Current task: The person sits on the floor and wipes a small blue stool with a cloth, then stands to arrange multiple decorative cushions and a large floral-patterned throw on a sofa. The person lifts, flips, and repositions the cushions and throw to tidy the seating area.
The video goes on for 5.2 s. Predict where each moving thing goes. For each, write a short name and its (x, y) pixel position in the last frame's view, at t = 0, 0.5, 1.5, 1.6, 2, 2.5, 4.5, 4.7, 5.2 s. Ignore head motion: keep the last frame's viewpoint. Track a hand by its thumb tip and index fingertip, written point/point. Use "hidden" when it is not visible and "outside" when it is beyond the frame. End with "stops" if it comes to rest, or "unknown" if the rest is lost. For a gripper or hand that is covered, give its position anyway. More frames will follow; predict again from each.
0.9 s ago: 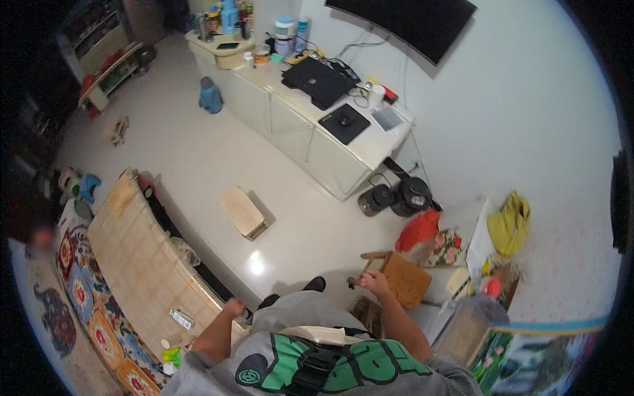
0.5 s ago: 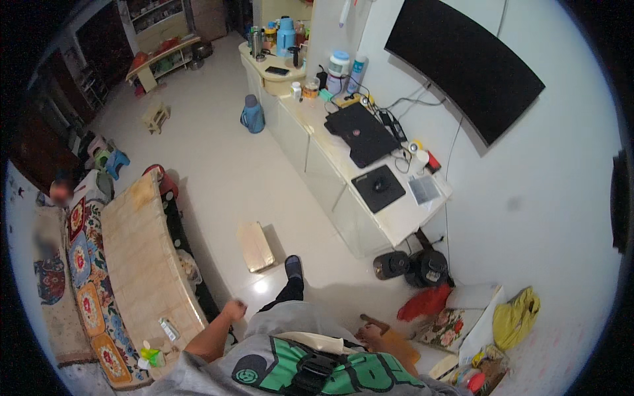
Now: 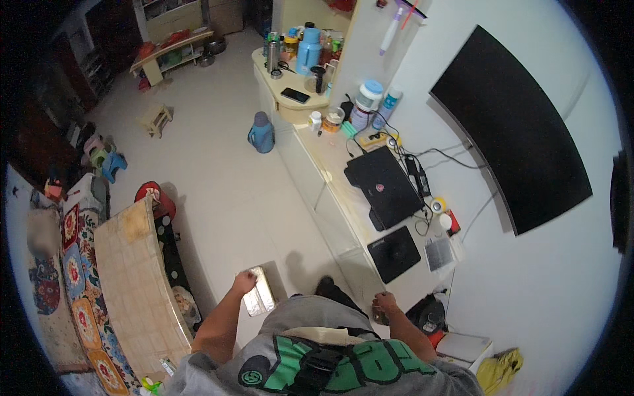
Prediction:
left hand: (255, 277)/(253, 280) (243, 279)/(239, 282) (157, 183)/(159, 190) (173, 199)/(174, 207) (200, 186)/(203, 191) (140, 171)/(141, 176) (116, 118)/(119, 119) (119, 112)/(122, 114) (142, 99)/(143, 98)
right hand: (375, 293)/(374, 296) (349, 200)/(349, 197) (246, 130)/(247, 134) (240, 129)/(243, 130) (207, 96)/(208, 97) (189, 91)/(192, 94) (116, 108)/(117, 106) (113, 115)/(113, 114) (103, 135)/(104, 133)

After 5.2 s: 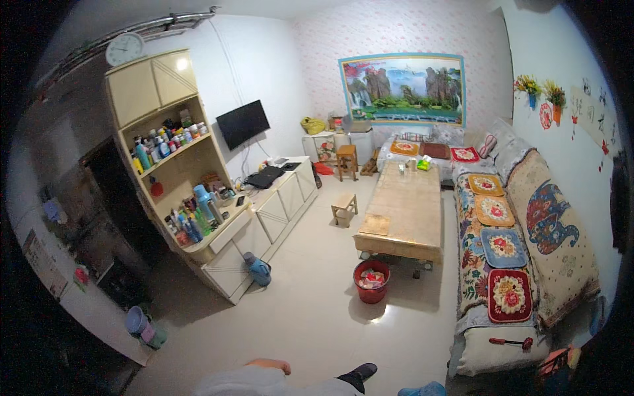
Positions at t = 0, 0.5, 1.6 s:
left hand: (290, 376)/(288, 378) (345, 387)/(340, 383) outside

